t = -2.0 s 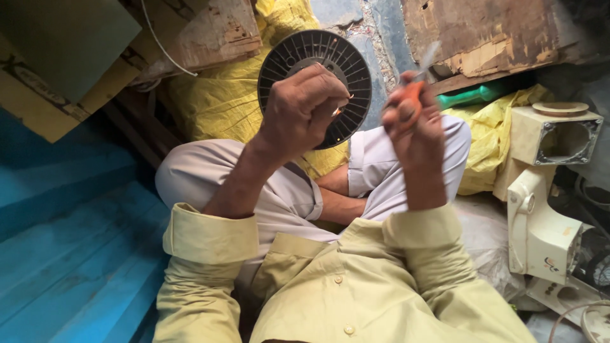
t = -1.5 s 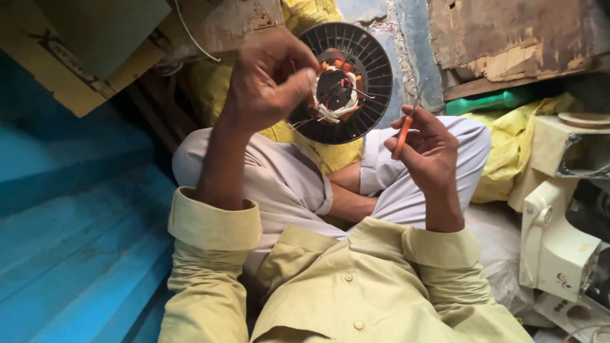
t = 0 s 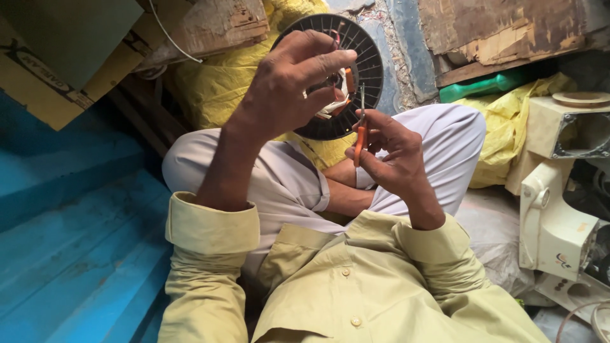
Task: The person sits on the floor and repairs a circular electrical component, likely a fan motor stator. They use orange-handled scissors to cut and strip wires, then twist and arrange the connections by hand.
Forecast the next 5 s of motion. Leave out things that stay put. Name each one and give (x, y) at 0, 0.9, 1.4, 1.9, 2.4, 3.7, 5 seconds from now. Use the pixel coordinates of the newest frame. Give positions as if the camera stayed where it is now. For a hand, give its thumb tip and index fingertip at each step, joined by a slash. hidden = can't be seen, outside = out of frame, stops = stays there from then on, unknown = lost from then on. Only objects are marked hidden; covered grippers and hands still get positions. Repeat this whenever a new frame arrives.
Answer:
orange-handled scissors: (361, 131) (355, 119) (353, 116) (353, 109) (352, 113) (366, 120) (369, 96)
left hand: (344, 95)/(354, 56) (350, 86)/(346, 77) (345, 81)/(346, 76) (343, 77)/(341, 77) (339, 80)/(343, 77) (352, 85)/(347, 79) (304, 62)/(310, 55)
right hand: (351, 150)/(360, 113) (344, 143)/(354, 99) (342, 141)/(349, 96) (344, 133)/(352, 88) (346, 133)/(354, 93) (354, 82)/(357, 83) (333, 82)/(336, 67)

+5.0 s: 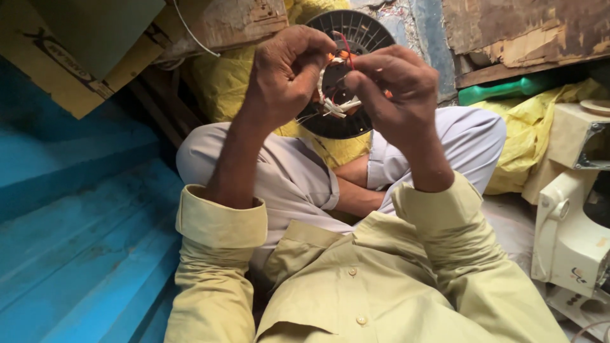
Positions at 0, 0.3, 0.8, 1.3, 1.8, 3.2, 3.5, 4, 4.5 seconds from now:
orange-handled scissors: (386, 93) (381, 90) (382, 96) (387, 93) hidden (369, 115) (369, 108) (378, 98) (379, 88)
left hand: (322, 57)/(328, 50) (325, 111)/(325, 100) (337, 110)/(334, 98) (333, 77)/(331, 59) (339, 64)/(335, 45) (302, 91)/(305, 66) (303, 88)/(299, 78) (313, 86)/(301, 76) (314, 93)/(320, 91)
right hand: (350, 78)/(354, 63) (355, 112)/(358, 96) (344, 109)/(345, 107) (358, 82)/(369, 67) (361, 68)/(367, 64) (350, 113)/(346, 102) (347, 115)/(344, 100) (398, 128)/(410, 113) (388, 97)/(394, 86)

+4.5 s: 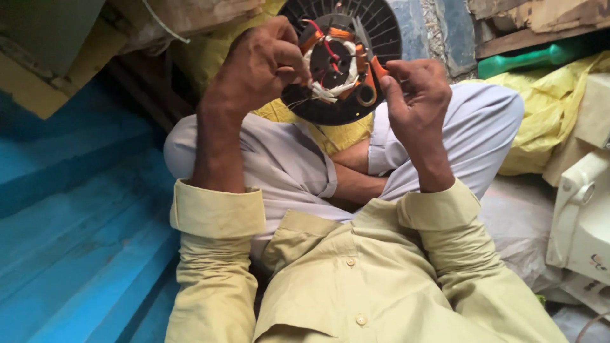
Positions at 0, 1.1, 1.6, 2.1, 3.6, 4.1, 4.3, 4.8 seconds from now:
copper-wound motor stator with lead wires: (331, 67) (332, 60) (336, 63) (335, 67) (336, 66) (336, 65) (330, 51) (331, 54)
left hand: (301, 77)/(307, 74) (295, 38)/(289, 34) (319, 44)/(312, 37) (317, 29)/(315, 26) (310, 91)/(314, 2) (310, 97)/(321, 7) (313, 84)/outside (306, 92)/outside
right hand: (385, 79)/(391, 66) (404, 84)/(413, 75) (361, 130)/(365, 121) (336, 120)/(342, 102) (345, 92)/(343, 79) (341, 77)/(340, 70) (336, 69)/(339, 60) (414, 59)/(422, 54)

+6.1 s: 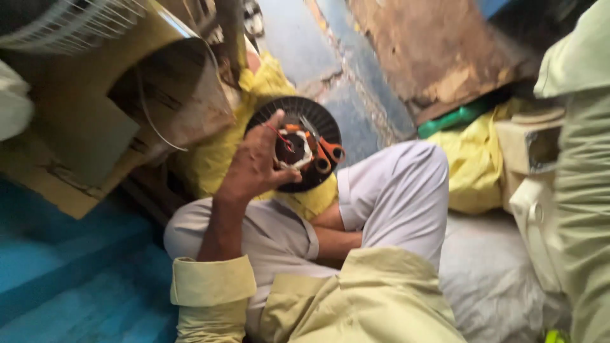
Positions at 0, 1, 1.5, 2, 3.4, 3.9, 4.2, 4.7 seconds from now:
left hand: (300, 176)/(280, 105) (296, 174)/(283, 112) (302, 176)/(289, 108) (304, 174)/(293, 105) (301, 165)/(286, 114) (296, 160)/(285, 131) (295, 161)/(292, 131) (297, 163)/(289, 128)
right hand: (355, 138)/(358, 128) (367, 155)/(380, 156) (340, 173)/(343, 170) (343, 174)/(343, 168) (347, 173)/(342, 166) (343, 172)/(343, 169) (338, 173)/(341, 172) (349, 181)/(350, 174)

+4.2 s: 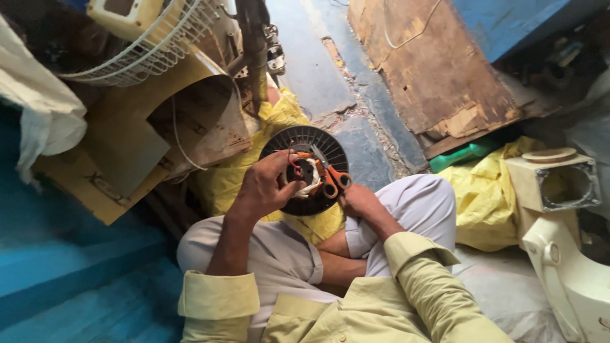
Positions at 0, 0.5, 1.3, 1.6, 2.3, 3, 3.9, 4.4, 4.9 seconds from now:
left hand: (300, 185)/(298, 157) (302, 188)/(297, 154) (284, 171)/(288, 156) (289, 171)/(288, 159) (278, 191)/(271, 171) (276, 200)/(269, 197) (284, 192)/(269, 184) (281, 180)/(268, 170) (282, 188)/(281, 181)
right hand: (340, 198)/(343, 197) (351, 206)/(352, 199) (343, 188)/(344, 178) (359, 165)/(364, 149) (329, 188)/(335, 155) (330, 183)/(334, 162) stops

